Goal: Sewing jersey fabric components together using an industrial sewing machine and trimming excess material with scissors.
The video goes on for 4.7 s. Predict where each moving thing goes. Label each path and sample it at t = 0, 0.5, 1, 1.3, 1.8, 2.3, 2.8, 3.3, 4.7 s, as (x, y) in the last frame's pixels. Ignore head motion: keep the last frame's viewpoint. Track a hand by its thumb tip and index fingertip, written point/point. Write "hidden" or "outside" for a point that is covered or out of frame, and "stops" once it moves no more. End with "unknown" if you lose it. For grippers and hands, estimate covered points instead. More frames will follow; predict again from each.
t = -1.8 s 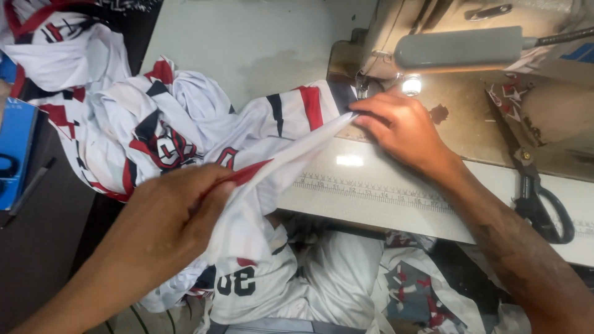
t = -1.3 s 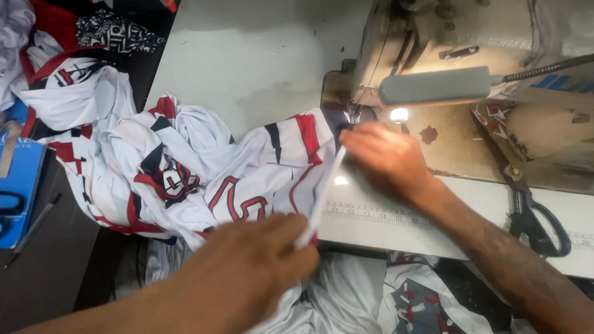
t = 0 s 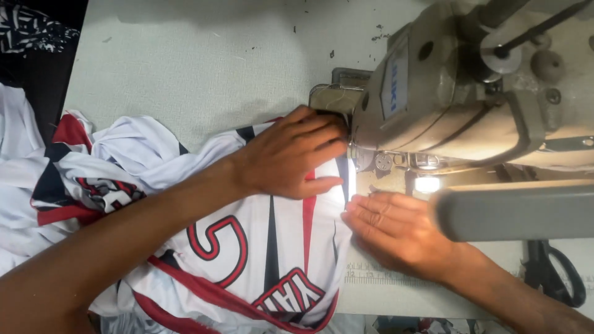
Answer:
white jersey with red number 2: (218, 237) (205, 215) (191, 225) (180, 237) (204, 241) (206, 226) (206, 201) (209, 181) (216, 264)
left hand: (342, 182)/(345, 149) (287, 221)/(280, 170) (245, 293)/(220, 275) (227, 284)/(199, 280) outside (343, 222)/(345, 193) (341, 200)/(340, 168) (327, 145)/(352, 98) (380, 323)/(379, 256)
right hand: (352, 231)/(343, 222) (350, 208)/(342, 198) (343, 205)/(340, 205) (342, 207)/(341, 210) (349, 281)/(333, 278) (355, 318)/(340, 294) (352, 294)/(338, 269) (347, 233)/(339, 214) (394, 301)/(410, 269)

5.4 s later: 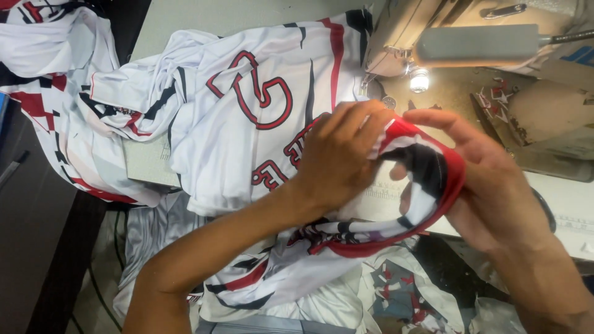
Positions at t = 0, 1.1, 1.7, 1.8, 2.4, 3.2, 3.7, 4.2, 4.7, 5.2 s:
white jersey with red number 2: (260, 144) (269, 138) (268, 129) (265, 124) (264, 110) (255, 103) (256, 95) stops
left hand: (387, 145)/(384, 121) (339, 194)/(334, 187) (363, 136)/(361, 115) (356, 138)/(352, 116) (349, 129)/(347, 99) (313, 145)/(317, 102) (326, 163)/(317, 139) (321, 162)/(316, 162) (369, 118)/(357, 111) (352, 122)/(353, 101)
right hand: (435, 150)/(410, 121) (366, 204)/(359, 168) (361, 203)/(348, 175) (359, 203)/(347, 175) (352, 184)/(346, 158) (382, 198)/(411, 170) (353, 155)/(356, 131) (354, 163)/(352, 137) (356, 176)/(349, 160) (355, 187)/(349, 164)

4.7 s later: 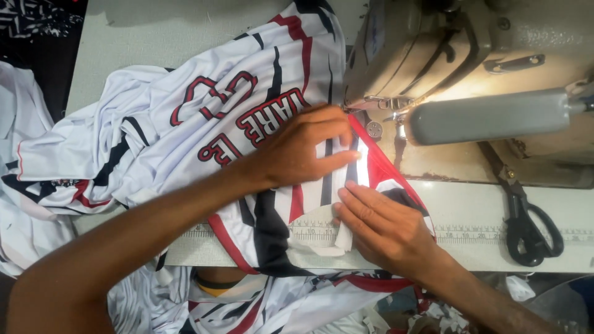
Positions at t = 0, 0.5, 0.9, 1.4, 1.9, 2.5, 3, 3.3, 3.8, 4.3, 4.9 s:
white jersey with red number 2: (223, 148) (221, 145) (223, 133) (224, 116) (223, 117) (227, 110) (231, 108) (230, 109) (230, 109) (230, 114) (234, 112)
left hand: (353, 162)/(339, 156) (335, 161)/(333, 136) (333, 136)/(338, 107) (336, 101)/(344, 66) (321, 100)/(331, 74) (316, 175)/(304, 176) (322, 168)/(316, 178) (286, 163)/(305, 158) (295, 155)/(301, 164) (326, 167)/(310, 175) (327, 149)/(325, 173)
right hand: (346, 222)/(336, 210) (346, 232)/(337, 213) (340, 203)/(336, 185) (354, 157)/(336, 142) (354, 165)/(349, 144) (362, 152)/(365, 141) (340, 146)/(337, 147) (362, 170)/(344, 156) (353, 141)/(357, 145) (364, 132)/(355, 130) (354, 162)/(347, 151)

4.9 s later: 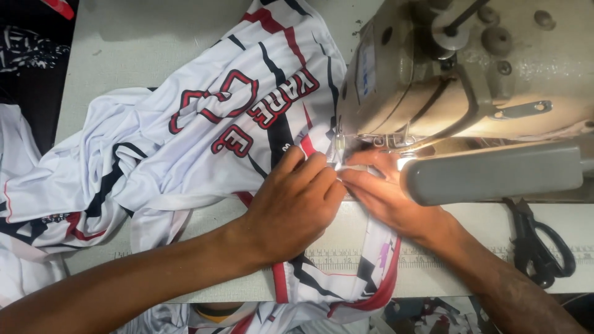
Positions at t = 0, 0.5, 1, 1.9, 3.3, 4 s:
white jersey with red number 2: (223, 144) (222, 144) (224, 142) (254, 211) (228, 210) (227, 203)
left hand: (322, 180)/(320, 205) (326, 173)/(322, 196) (318, 179)/(318, 195) (277, 279)/(244, 245) (315, 247)/(297, 264) (343, 239)/(342, 225)
right hand: (351, 187)/(344, 176) (365, 179)/(342, 167) (342, 158)/(330, 161) (477, 202)/(447, 176) (338, 274)/(339, 260) (349, 235)/(333, 226)

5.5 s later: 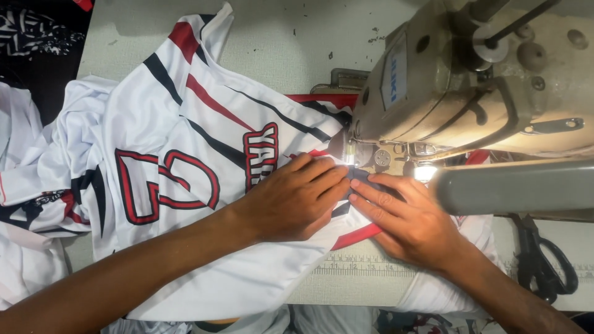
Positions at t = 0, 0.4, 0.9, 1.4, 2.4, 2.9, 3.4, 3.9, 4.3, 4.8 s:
white jersey with red number 2: (232, 190) (231, 186) (228, 186) (230, 183) (249, 187) (255, 187) (248, 191) (248, 189) (244, 176) (256, 176)
left hand: (330, 202)/(343, 183) (334, 194)/(341, 171) (341, 192)/(336, 178) (287, 218)/(284, 214) (314, 254)/(312, 273) (358, 269)/(332, 266) (337, 193)/(338, 171) (347, 192)/(338, 169) (345, 164)/(349, 129) (307, 271)/(270, 255)
right hand: (365, 221)/(352, 199) (365, 216)/(352, 193) (370, 200)/(356, 185) (381, 186)/(371, 175) (369, 220)/(368, 210) (355, 226)/(351, 217) (361, 229)/(346, 218) (358, 229)/(350, 215) (362, 202)/(351, 184) (364, 193)/(355, 178)

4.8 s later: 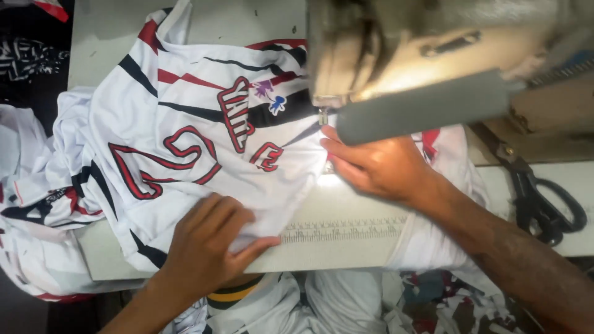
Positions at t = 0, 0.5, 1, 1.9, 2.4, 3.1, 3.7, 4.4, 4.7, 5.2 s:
white jersey with red number 2: (223, 153) (228, 165) (235, 167) (216, 159) (213, 170) (224, 138) (241, 124) (226, 159) (223, 163) (226, 151)
left hand: (282, 237)/(244, 225) (257, 222)/(233, 215) (252, 221)/(233, 214) (260, 245)/(234, 220) (209, 208)/(220, 216) (176, 179)/(209, 165) unknown
right hand: (334, 159)/(323, 145) (333, 167)/(324, 158) (432, 293)/(444, 258) (423, 210)/(395, 187) (321, 156)/(305, 146) (338, 137)/(331, 131) (347, 137)/(328, 128) (343, 147)/(331, 140) (330, 171)/(318, 155) (324, 226)/(310, 205)

